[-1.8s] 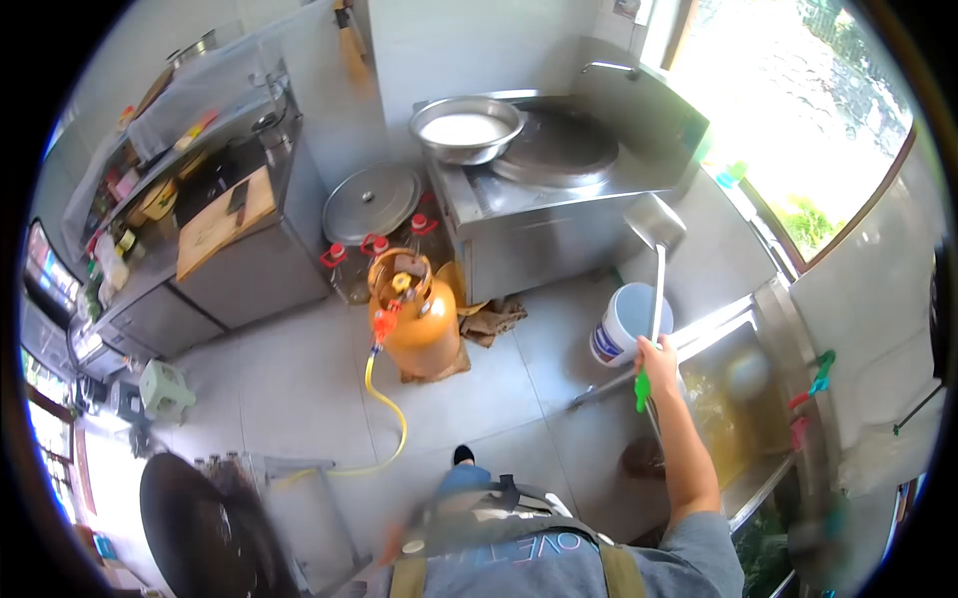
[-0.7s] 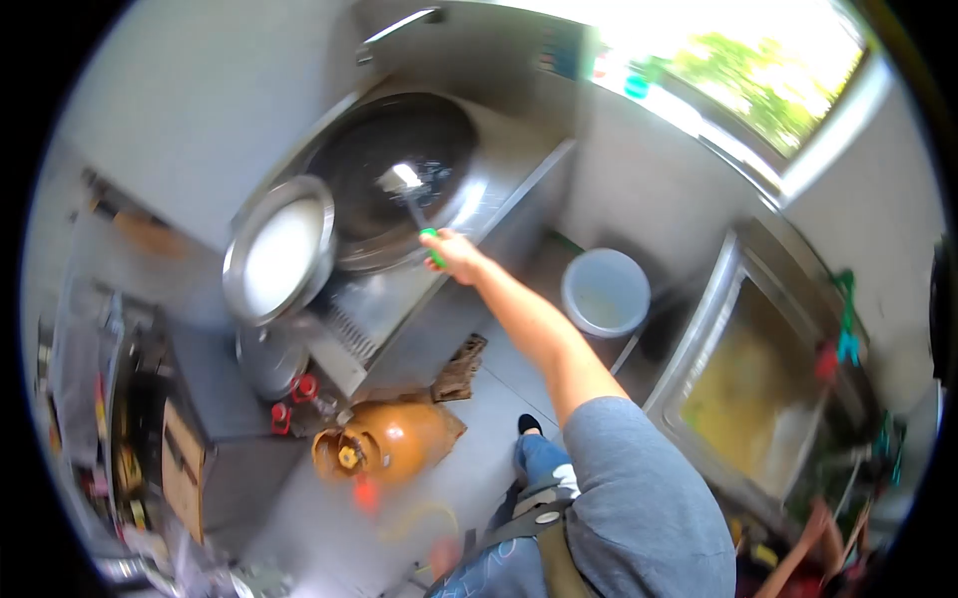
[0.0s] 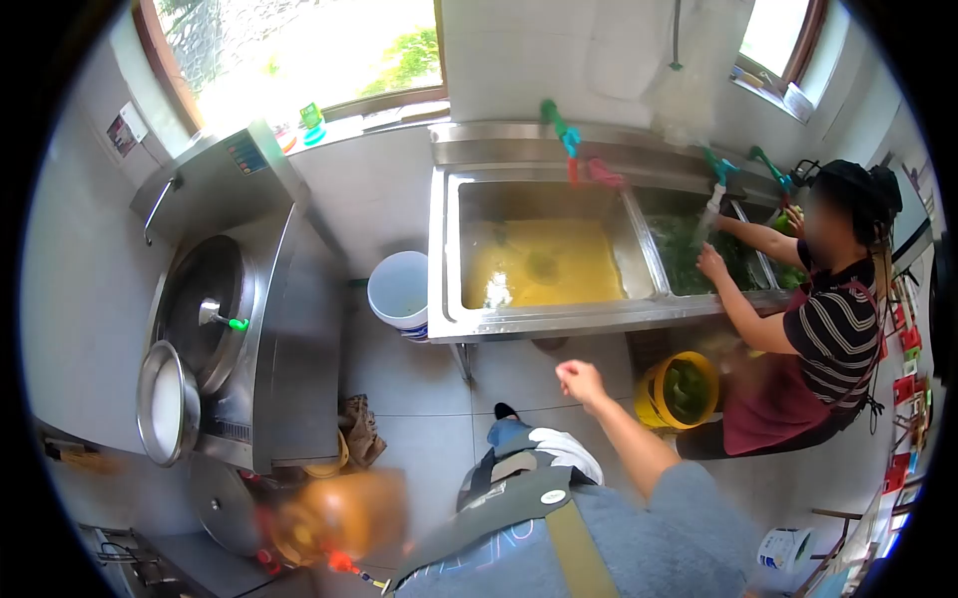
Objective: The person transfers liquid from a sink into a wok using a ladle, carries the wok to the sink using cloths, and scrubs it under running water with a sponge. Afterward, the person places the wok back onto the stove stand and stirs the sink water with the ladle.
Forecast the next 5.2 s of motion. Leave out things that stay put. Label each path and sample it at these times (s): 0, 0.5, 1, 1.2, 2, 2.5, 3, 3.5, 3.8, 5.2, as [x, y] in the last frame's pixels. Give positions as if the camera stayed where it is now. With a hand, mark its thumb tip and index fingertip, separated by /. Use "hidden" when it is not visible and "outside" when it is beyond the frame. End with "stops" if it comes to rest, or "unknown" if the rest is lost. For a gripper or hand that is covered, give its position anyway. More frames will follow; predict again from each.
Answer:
pink cloth: [602, 172] [602, 172] [604, 166] [638, 179] [744, 511] [747, 511] [734, 476] [793, 473] [780, 488] hidden
left hand: [416, 515]/[415, 513] [476, 491]/[471, 488] [493, 469]/[487, 461] [490, 447]/[487, 447] [720, 469]/[707, 484] [759, 507]/[755, 503] [745, 471]/[739, 468] [803, 466]/[791, 469] [790, 471]/[779, 480] [841, 425]/[835, 429]
right hand: [558, 371]/[557, 373] [625, 208]/[625, 205] [613, 173]/[614, 173] [647, 191]/[648, 191] [753, 506]/[748, 504] [776, 546]/[773, 540] [737, 591]/[733, 594] [798, 544]/[797, 547] [872, 425]/[870, 424] [823, 273]/[822, 273]

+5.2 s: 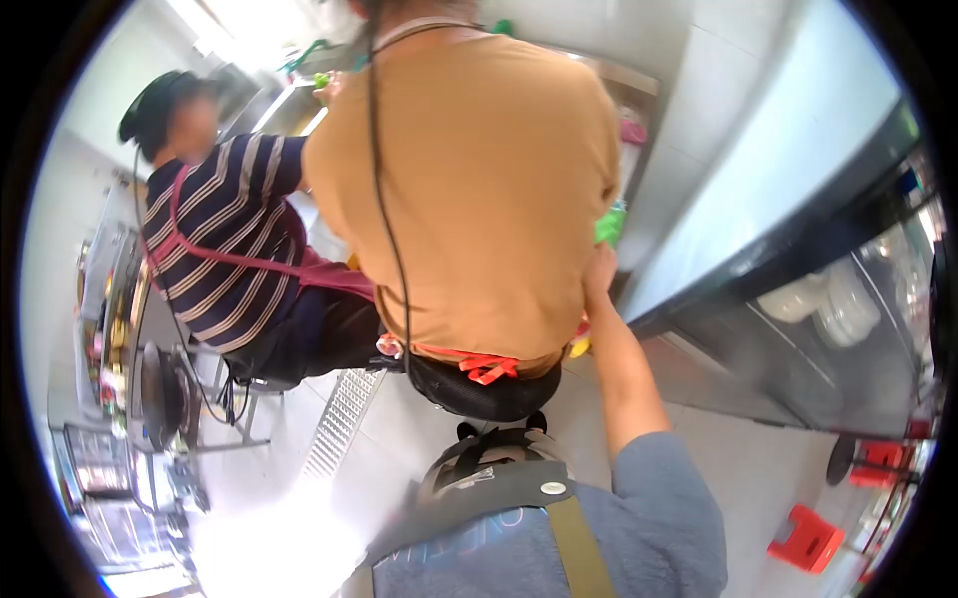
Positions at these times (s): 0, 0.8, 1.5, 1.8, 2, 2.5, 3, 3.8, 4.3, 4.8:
pink cloth: hidden [427, 517] [429, 551] [429, 576] [446, 564] [450, 570] [393, 558] [258, 495] [198, 439] [184, 430]
green sponge cloth: [609, 226] hidden hidden [393, 484] [364, 493] [368, 458] [289, 450] [219, 375] [203, 291] [156, 303]
left hand: [410, 500]/[405, 491] [426, 519]/[429, 520] [432, 557]/[431, 553] [429, 580]/[430, 574] [441, 569]/[443, 563] [447, 570]/[449, 571] [389, 561]/[387, 559] [254, 496]/[254, 497] [195, 444]/[194, 441] [182, 437]/[180, 433]
right hand: [587, 249]/[590, 249] [436, 290]/[431, 284] [427, 434]/[425, 430] [385, 481]/[387, 475] [352, 491]/[360, 485] [367, 455]/[366, 454] [289, 444]/[284, 441] [216, 367]/[216, 367] [199, 283]/[199, 285] [152, 298]/[153, 301]

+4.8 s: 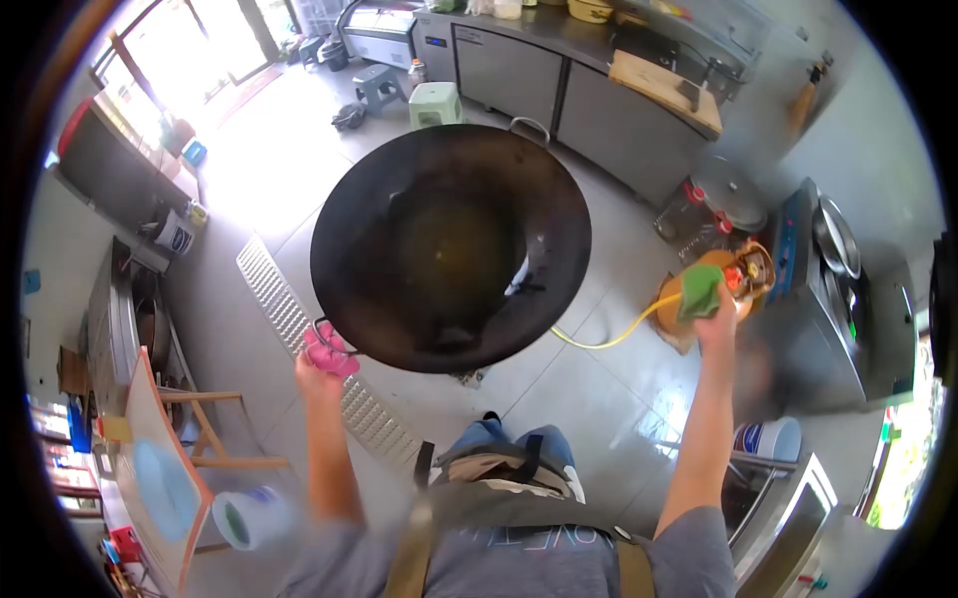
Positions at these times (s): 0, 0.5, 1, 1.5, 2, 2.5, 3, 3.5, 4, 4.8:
pink cloth: [329, 351] [334, 348] [333, 321] [392, 250] [752, 286] [877, 411] [881, 482] [894, 496] [877, 487] [859, 475]
green sponge cloth: [699, 292] [559, 132] [559, 137] [729, 246] [830, 485] outside outside outside outside outside
large black two-handled wok: [451, 248] [461, 234] [472, 243] [562, 289] [728, 397] [780, 502] [786, 530] [805, 500] [789, 532] [767, 532]
left hand: [311, 346]/[320, 329] [318, 339]/[325, 327] [316, 315]/[326, 309] [376, 231]/[395, 224] [766, 269]/[764, 270] [886, 404]/[884, 411] [887, 480]/[884, 483] unknown
right hand: [719, 282]/[708, 273] [562, 118]/[553, 122] [559, 115]/[552, 126] [748, 234]/[737, 235] [841, 484]/[838, 477] outside outside outside outside outside

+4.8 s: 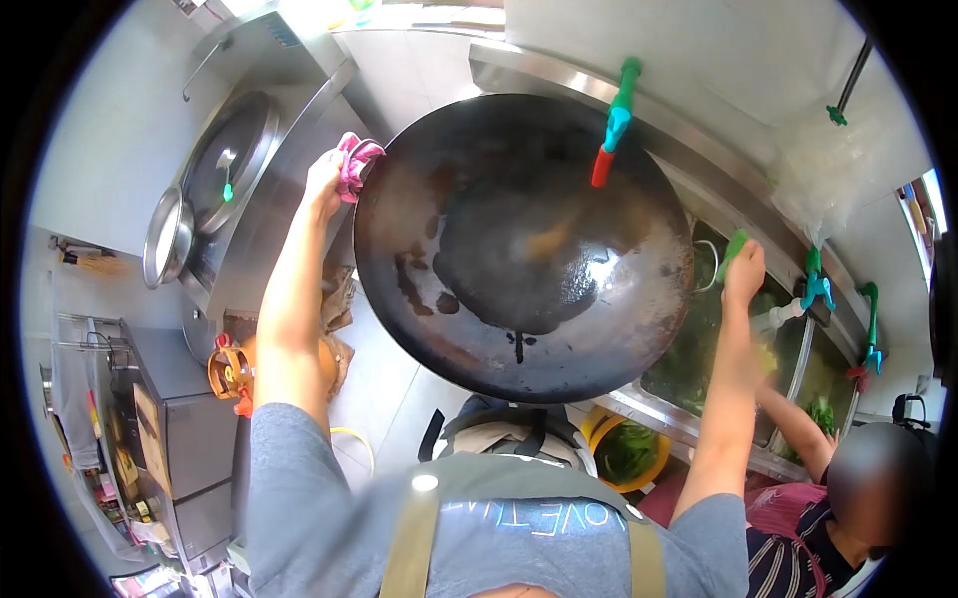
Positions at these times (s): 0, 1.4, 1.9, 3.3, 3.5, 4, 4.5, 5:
green sponge cloth: [733, 250] [627, 156] [489, 283] [558, 242] [479, 191] [536, 328] [466, 219] [581, 331]
large black two-handled wok: [522, 248] [516, 250] [510, 248] [489, 240] [487, 236] [472, 240] [484, 242] [501, 244]
right hand: [746, 240]/[744, 238] [618, 136]/[614, 132] [499, 307]/[496, 289] [551, 237]/[553, 233] [472, 186]/[478, 182] [550, 340]/[541, 326] [451, 230]/[461, 221] [608, 354]/[601, 349]

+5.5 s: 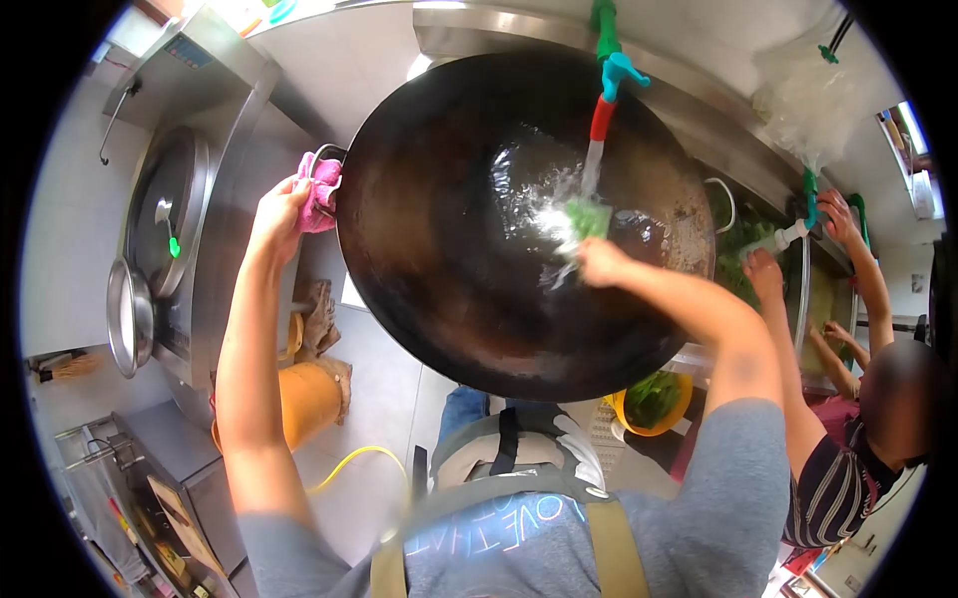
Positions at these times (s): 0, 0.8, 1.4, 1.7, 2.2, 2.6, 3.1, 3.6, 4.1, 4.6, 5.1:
pink cloth: [317, 191] [314, 188] [316, 190] [315, 189] [315, 191] [318, 193] [318, 195] [321, 193] [285, 146] [261, 4] outside
green sponge cloth: [585, 221] [479, 231] [603, 167] [503, 211] [575, 174] [596, 189] [689, 212] [720, 209] [715, 220] [661, 277] [631, 292]
large black two-handled wok: [525, 224] [504, 216] [498, 212] [505, 215] [519, 223] [527, 225] [537, 223] [551, 223] [535, 260] [511, 251] [477, 247]
left hand: [311, 181]/[323, 178] [307, 180]/[319, 177] [307, 183]/[319, 179] [308, 181]/[321, 177] [308, 179]/[322, 176] [310, 183]/[322, 178] [311, 183]/[324, 179] [311, 181]/[324, 175] [272, 129]/[281, 128] outside outside
right hand: [588, 267]/[580, 262] [479, 260]/[468, 234] [582, 196]/[590, 188] [511, 228]/[510, 216] [595, 166]/[586, 163] [612, 165]/[603, 172] [692, 196]/[694, 184] [742, 190]/[733, 196] [726, 206]/[718, 204] [667, 266]/[659, 267] [640, 279]/[636, 280]

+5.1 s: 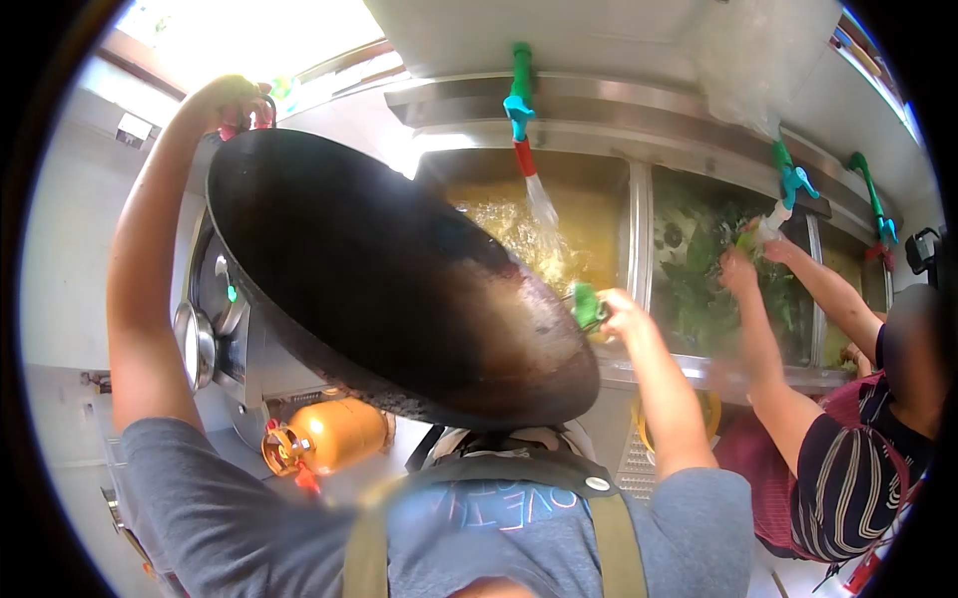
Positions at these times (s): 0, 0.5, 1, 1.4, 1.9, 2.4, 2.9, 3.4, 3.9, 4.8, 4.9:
pink cloth: [249, 120] [309, 204] [345, 232] [340, 236] stops
green sponge cloth: [587, 306] [682, 232] [697, 203] [682, 212] [678, 172] [471, 232] [461, 267] [564, 163] [486, 195] [380, 269] [393, 229]
large black two-handled wok: [401, 280] [477, 271] [502, 248] [488, 250] [494, 251] [472, 245] [469, 242] [455, 241] [470, 241] [464, 254] [464, 254]
left hand: [256, 90]/[266, 93] [298, 189]/[306, 187] [338, 226]/[344, 219] [330, 228]/[340, 227] stops
right hand: [596, 293]/[590, 294] [694, 215]/[683, 214] [708, 179]/[697, 181] [698, 191]/[692, 194] [650, 173]/[661, 159] [481, 259]/[464, 244] [469, 294]/[454, 273] [546, 185]/[548, 160] [507, 222]/[489, 211] [390, 303]/[378, 282] [404, 266]/[392, 245]

